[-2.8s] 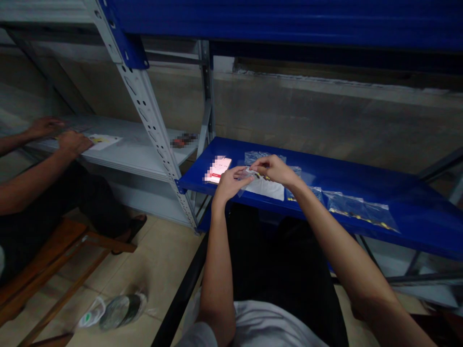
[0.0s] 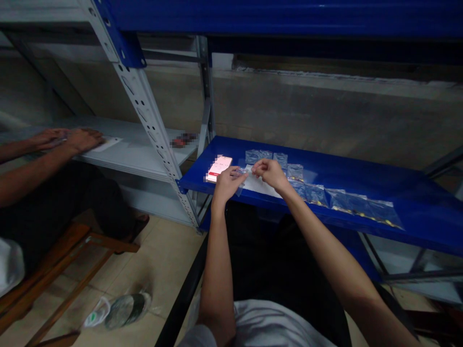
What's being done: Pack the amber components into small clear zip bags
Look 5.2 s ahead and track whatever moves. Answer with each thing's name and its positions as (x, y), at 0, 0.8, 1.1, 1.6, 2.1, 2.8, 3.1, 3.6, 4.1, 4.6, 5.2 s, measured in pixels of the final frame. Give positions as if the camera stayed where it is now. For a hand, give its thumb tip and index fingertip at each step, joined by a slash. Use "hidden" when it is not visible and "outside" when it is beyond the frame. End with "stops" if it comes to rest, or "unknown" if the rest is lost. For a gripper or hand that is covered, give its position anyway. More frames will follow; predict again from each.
small clear zip bag: (243, 174) (240, 176) (238, 175) (257, 175) (287, 182) (301, 186) (303, 187) (305, 184) (303, 183) (306, 187) (306, 188)
left hand: (248, 175)/(242, 169) (247, 173)/(241, 165) (244, 173)/(239, 165) (265, 180)/(260, 168) (295, 191)/(293, 177) (299, 183)/(299, 171) (300, 182)/(299, 172) (303, 176)/(300, 172) (302, 177)/(300, 174) (304, 176)/(299, 178) (307, 174)/(301, 180)
right hand: (256, 171)/(253, 170) (247, 178)/(247, 178) (246, 182)/(244, 184) (276, 174)/(276, 173) (294, 182)/(292, 182) (313, 182)/(310, 182) (317, 180)/(316, 177) (314, 180)/(314, 175) (312, 181)/(313, 180) (315, 179)/(316, 181) (313, 177)/(312, 181)

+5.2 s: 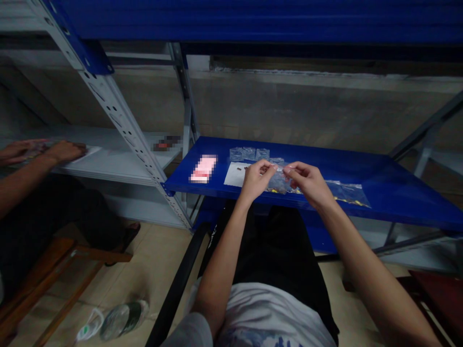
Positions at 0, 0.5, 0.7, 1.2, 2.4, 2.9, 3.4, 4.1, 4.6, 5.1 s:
small clear zip bag: (279, 179) (279, 179) (277, 179) (277, 180) (274, 179) (272, 182) (272, 181) (273, 177) (294, 162) (297, 163)
left hand: (279, 166)/(275, 172) (279, 169)/(276, 171) (278, 168)/(275, 171) (279, 170)/(277, 172) (276, 169)/(273, 172) (272, 171)/(268, 172) (274, 173)/(269, 173) (274, 172)/(273, 173) (288, 171)/(285, 166) (290, 167)/(291, 163)
right hand: (282, 169)/(284, 172) (282, 170)/(285, 173) (281, 170)/(282, 173) (279, 172)/(281, 175) (278, 174)/(280, 174) (276, 174)/(279, 181) (274, 176)/(275, 177) (275, 181)/(277, 176) (292, 169)/(301, 163) (296, 168)/(301, 163)

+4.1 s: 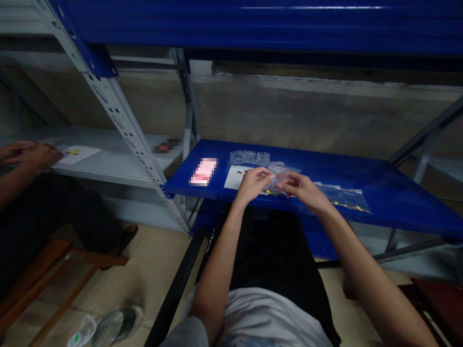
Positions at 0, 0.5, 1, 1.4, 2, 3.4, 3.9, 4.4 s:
small clear zip bag: (276, 181) (296, 167) (298, 167) (291, 171) stops
small clear zip bag: (263, 158) (263, 158) (263, 158) (263, 156) (265, 159) (255, 167) (250, 168) (247, 170)
left hand: (275, 176)/(274, 177) (289, 175)/(286, 170) (291, 171)/(292, 167) (270, 163)/(271, 160) (265, 163)/(265, 164) (248, 171)/(247, 169) (245, 172)/(236, 162) (255, 173)/(246, 161)
right hand: (276, 185)/(278, 180) (293, 174)/(302, 167) (297, 172)/(301, 167) (290, 164)/(290, 161) (271, 161)/(269, 159) (264, 165)/(269, 165) (259, 163)/(264, 165) (247, 169)/(251, 171)

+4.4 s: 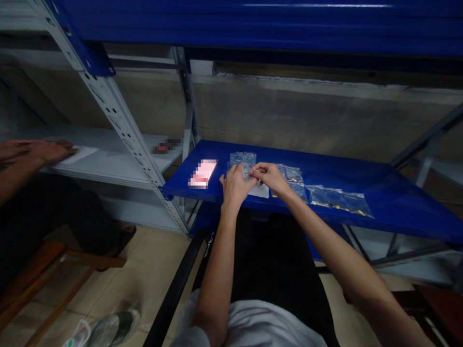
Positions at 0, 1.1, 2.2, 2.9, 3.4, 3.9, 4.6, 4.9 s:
small clear zip bag: (248, 173) (245, 177) (240, 175) (246, 177) (243, 177) (243, 178) (241, 176) (239, 176)
left hand: (256, 176)/(247, 163) (252, 181)/(244, 169) (246, 180)/(239, 167) (253, 183)/(248, 170) (250, 183)/(245, 170) (250, 184)/(245, 171) (247, 181)/(242, 169) (246, 181)/(241, 169)
right hand: (248, 171)/(252, 174) (263, 177)/(260, 178) (257, 178)/(254, 178) (252, 173)/(250, 177) (258, 176)/(254, 176) (258, 172)/(253, 174) (254, 176)/(252, 178) (253, 177)/(252, 178)

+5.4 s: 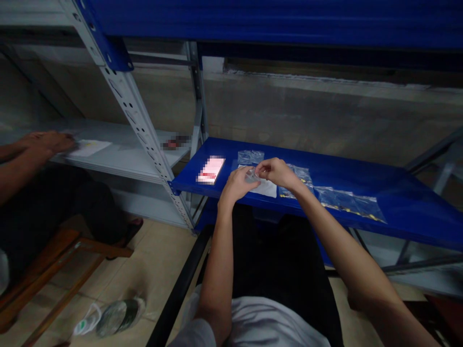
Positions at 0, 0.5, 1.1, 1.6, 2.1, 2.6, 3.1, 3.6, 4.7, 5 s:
small clear zip bag: (252, 175) (248, 174) (247, 174) (251, 177) (248, 176) (252, 175) (273, 178) (318, 193) (303, 187) (304, 188)
left hand: (259, 183)/(257, 171) (254, 180)/(249, 168) (254, 181)/(248, 169) (257, 182)/(252, 169) (255, 181)/(250, 169) (259, 182)/(255, 169) (281, 188)/(277, 171) (314, 186)/(309, 186) (298, 173)/(295, 177) (304, 173)/(299, 175)
right hand: (261, 176)/(256, 175) (263, 174)/(260, 174) (265, 171)/(261, 172) (264, 169)/(260, 170) (262, 173)/(259, 173) (263, 167)/(261, 170) (279, 181)/(278, 186) (327, 182)/(325, 177) (313, 176)/(316, 185) (314, 178)/(315, 184)

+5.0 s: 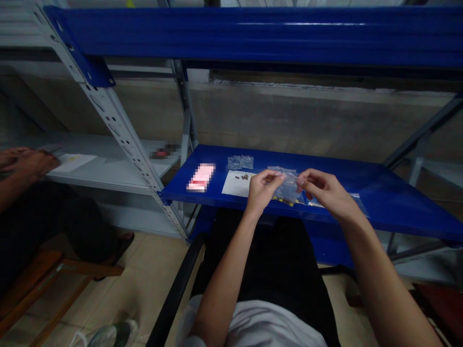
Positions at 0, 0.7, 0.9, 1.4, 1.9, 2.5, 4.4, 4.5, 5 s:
small clear zip bag: (288, 189) (287, 192) (288, 190) (292, 193) (295, 184) (311, 172) (303, 176) stops
small clear zip bag: (247, 162) (247, 162) (247, 162) (247, 162) (247, 162) (247, 162) (262, 157) (264, 158) (250, 178)
left hand: (287, 174)/(283, 177) (288, 178)/(286, 180) (290, 180)/(288, 182) (291, 183)/(289, 181) (289, 189)/(287, 183) (304, 174)/(308, 173) (262, 160)/(264, 158) (265, 163)/(263, 156) (246, 187)/(247, 174)
right hand: (295, 179)/(298, 185) (290, 182)/(292, 185) (288, 183)/(290, 186) (293, 181)/(295, 185) (303, 186)/(304, 177) (310, 181)/(315, 177) (262, 153)/(265, 146) (265, 155)/(269, 148) (258, 175)/(262, 176)

